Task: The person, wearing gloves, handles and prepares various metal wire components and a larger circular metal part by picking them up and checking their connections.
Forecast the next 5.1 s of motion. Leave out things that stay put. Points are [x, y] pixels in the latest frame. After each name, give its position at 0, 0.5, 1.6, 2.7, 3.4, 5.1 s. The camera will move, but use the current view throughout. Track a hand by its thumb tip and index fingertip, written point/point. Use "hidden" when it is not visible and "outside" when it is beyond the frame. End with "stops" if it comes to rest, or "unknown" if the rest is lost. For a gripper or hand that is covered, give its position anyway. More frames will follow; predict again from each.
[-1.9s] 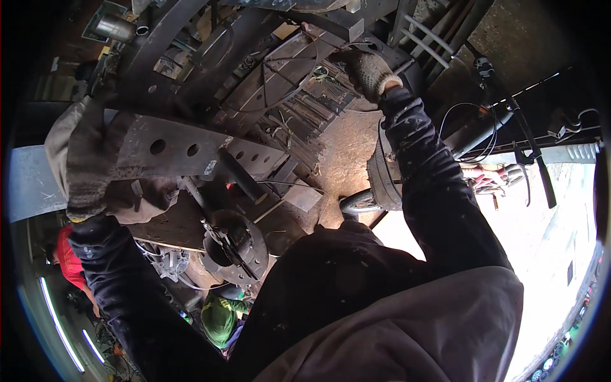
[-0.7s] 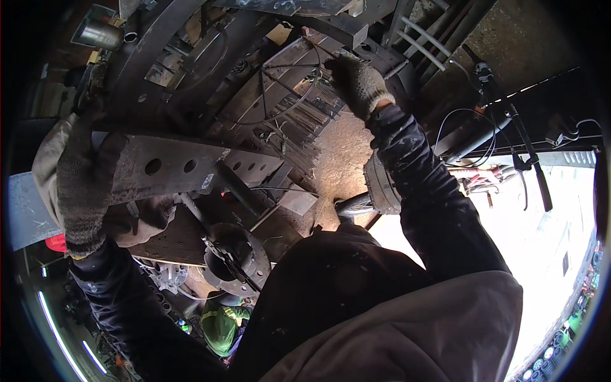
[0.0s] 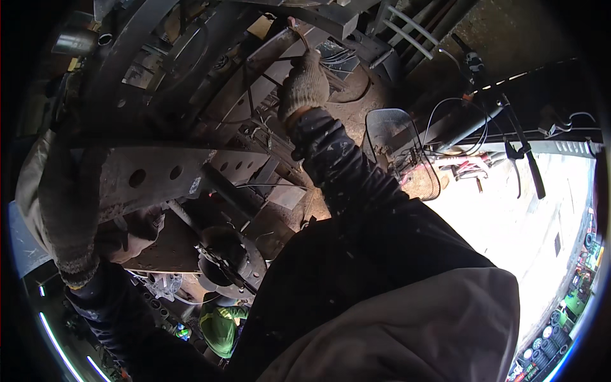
curved metal rod: [305, 42] [300, 40] [300, 44] [345, 53] hidden [234, 292]
left hand: [92, 155]/[72, 121] [90, 151]/[75, 119] [97, 148]/[81, 117] [158, 232]/[131, 213] [220, 321]/[223, 311] [225, 304]/[225, 294]
right hand: [313, 58]/[295, 63] [303, 66]/[299, 50] [301, 63]/[291, 52] [341, 71]/[331, 70] [245, 327]/[238, 318] [234, 283]/[229, 280]

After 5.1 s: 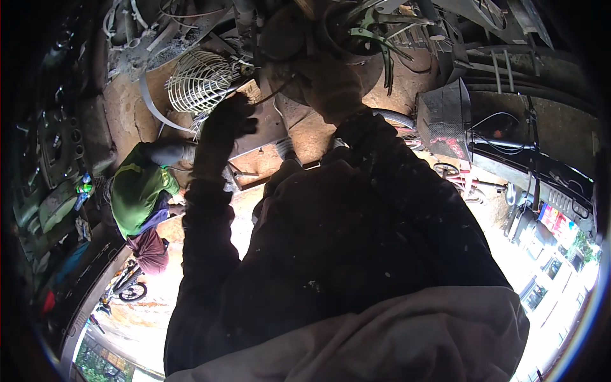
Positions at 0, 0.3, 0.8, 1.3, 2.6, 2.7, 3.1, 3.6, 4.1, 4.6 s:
curved metal rod: [275, 93] [280, 90] [284, 85] [282, 85] hidden hidden [282, 75] hidden hidden hidden
left hand: [237, 105]/[241, 96] [271, 111]/[262, 102] [255, 102]/[257, 93] [258, 101]/[255, 92] [261, 87]/[270, 80] [260, 88]/[266, 81] [275, 105]/[259, 87] [253, 90]/[268, 82] [254, 86]/[267, 85] [249, 85]/[256, 77]
right hand: [297, 77]/[294, 68] [302, 79]/[301, 68] [309, 86]/[310, 71] [304, 87]/[307, 68] [284, 88]/[280, 40] [295, 102]/[304, 55] [338, 152]/[345, 124] [335, 148]/[341, 125] [281, 84]/[273, 44] [275, 84]/[270, 41]

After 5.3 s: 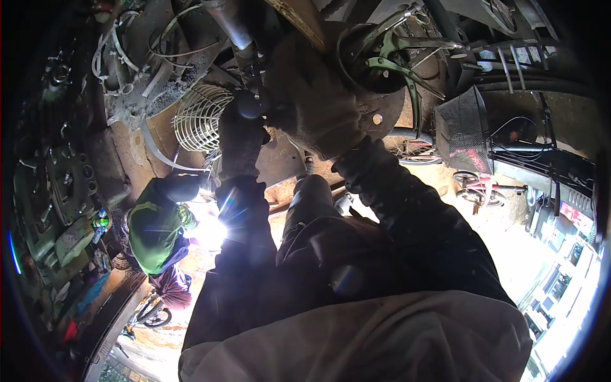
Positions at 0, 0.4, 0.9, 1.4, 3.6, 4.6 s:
curved metal rod: hidden [252, 112] [257, 116] [256, 117] [288, 156] [314, 148]
left hand: [258, 113]/[255, 100] [268, 121]/[260, 105] [237, 117]/[259, 89] [268, 115]/[260, 108] [256, 146]/[260, 138] [285, 140]/[284, 127]
right hand: [273, 110]/[277, 64] [278, 113]/[278, 61] [276, 118]/[280, 59] [275, 114]/[279, 61] [317, 144]/[310, 151] [348, 147]/[339, 150]

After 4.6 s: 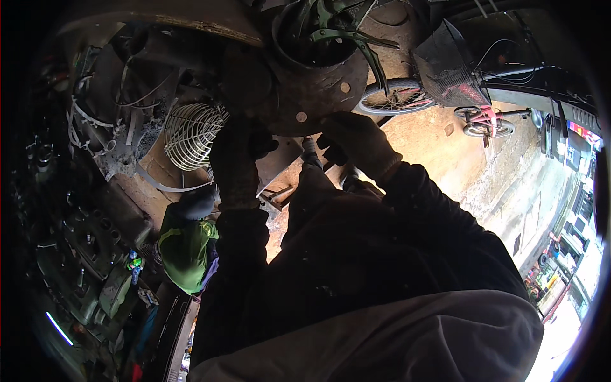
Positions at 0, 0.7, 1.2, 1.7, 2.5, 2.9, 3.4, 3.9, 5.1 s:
left hand: [265, 137]/[260, 125] [251, 125]/[258, 125] [242, 125]/[252, 120] [247, 122]/[251, 113] [272, 117]/[247, 107] [261, 113]/[244, 106] [248, 107]/[234, 95] [225, 120]/[240, 95] [234, 106]/[239, 89]
right hand: [325, 124]/[319, 129] [324, 125]/[319, 127] [273, 119]/[253, 87] [266, 109]/[234, 85] [259, 116]/[231, 85] [257, 112]/[233, 87] [252, 108]/[228, 79] [251, 108]/[227, 74] [253, 106]/[233, 76]

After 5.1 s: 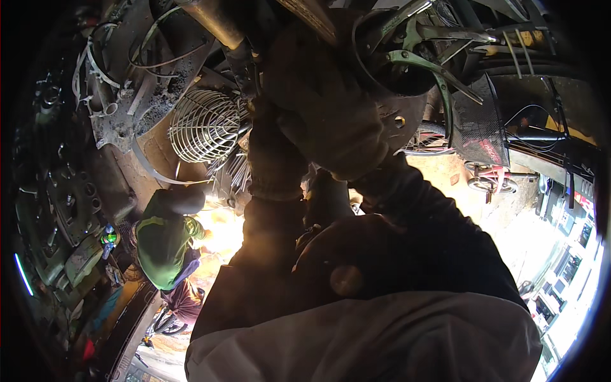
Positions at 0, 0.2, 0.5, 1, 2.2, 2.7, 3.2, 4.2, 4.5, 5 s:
curved metal rod: hidden hidden hidden hidden hidden [380, 134] [469, 218] [487, 227] [483, 230] [430, 179]
left hand: [265, 106]/[274, 89] [257, 110]/[280, 85] [258, 110]/[277, 89] [294, 114]/[282, 90] [252, 94]/[249, 85] [292, 93]/[289, 79] [444, 208]/[474, 78] [483, 198]/[497, 81] [489, 206]/[504, 90] [458, 215]/[458, 128]
right hand: [293, 114]/[283, 70] [293, 122]/[275, 77] [290, 118]/[273, 76] [291, 117]/[280, 69] [398, 188]/[413, 152] [407, 187]/[404, 149] [510, 200]/[491, 162] [519, 253]/[522, 181] [519, 245]/[512, 184] [398, 210]/[425, 173]

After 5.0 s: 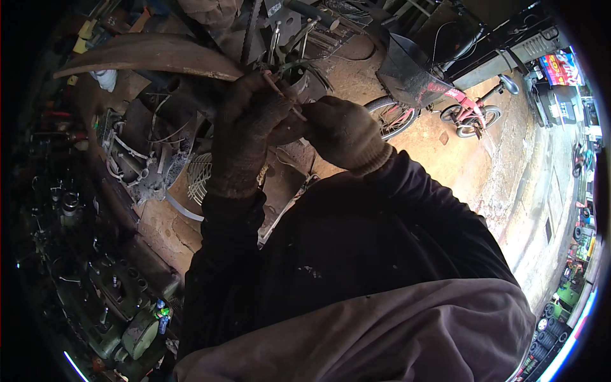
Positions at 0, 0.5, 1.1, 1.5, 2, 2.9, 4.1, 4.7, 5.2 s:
curved metal rod: [289, 102] [263, 150] [255, 146] [252, 143] [257, 142] [267, 159] [256, 144] [294, 105] outside
left hand: [282, 98]/[278, 78] [238, 143]/[244, 134] [238, 128]/[237, 120] [235, 123]/[233, 113] [238, 129]/[240, 126] [238, 154]/[238, 144] [240, 136]/[239, 129] [237, 80]/[242, 66] [326, 50]/[329, 39]
right hand: [303, 130]/[299, 105] [277, 152]/[267, 145] [264, 147]/[257, 133] [263, 142]/[257, 138] [266, 140]/[257, 135] [277, 151]/[272, 150] [257, 149]/[259, 142] [327, 60]/[321, 33] [424, 42]/[396, 49]

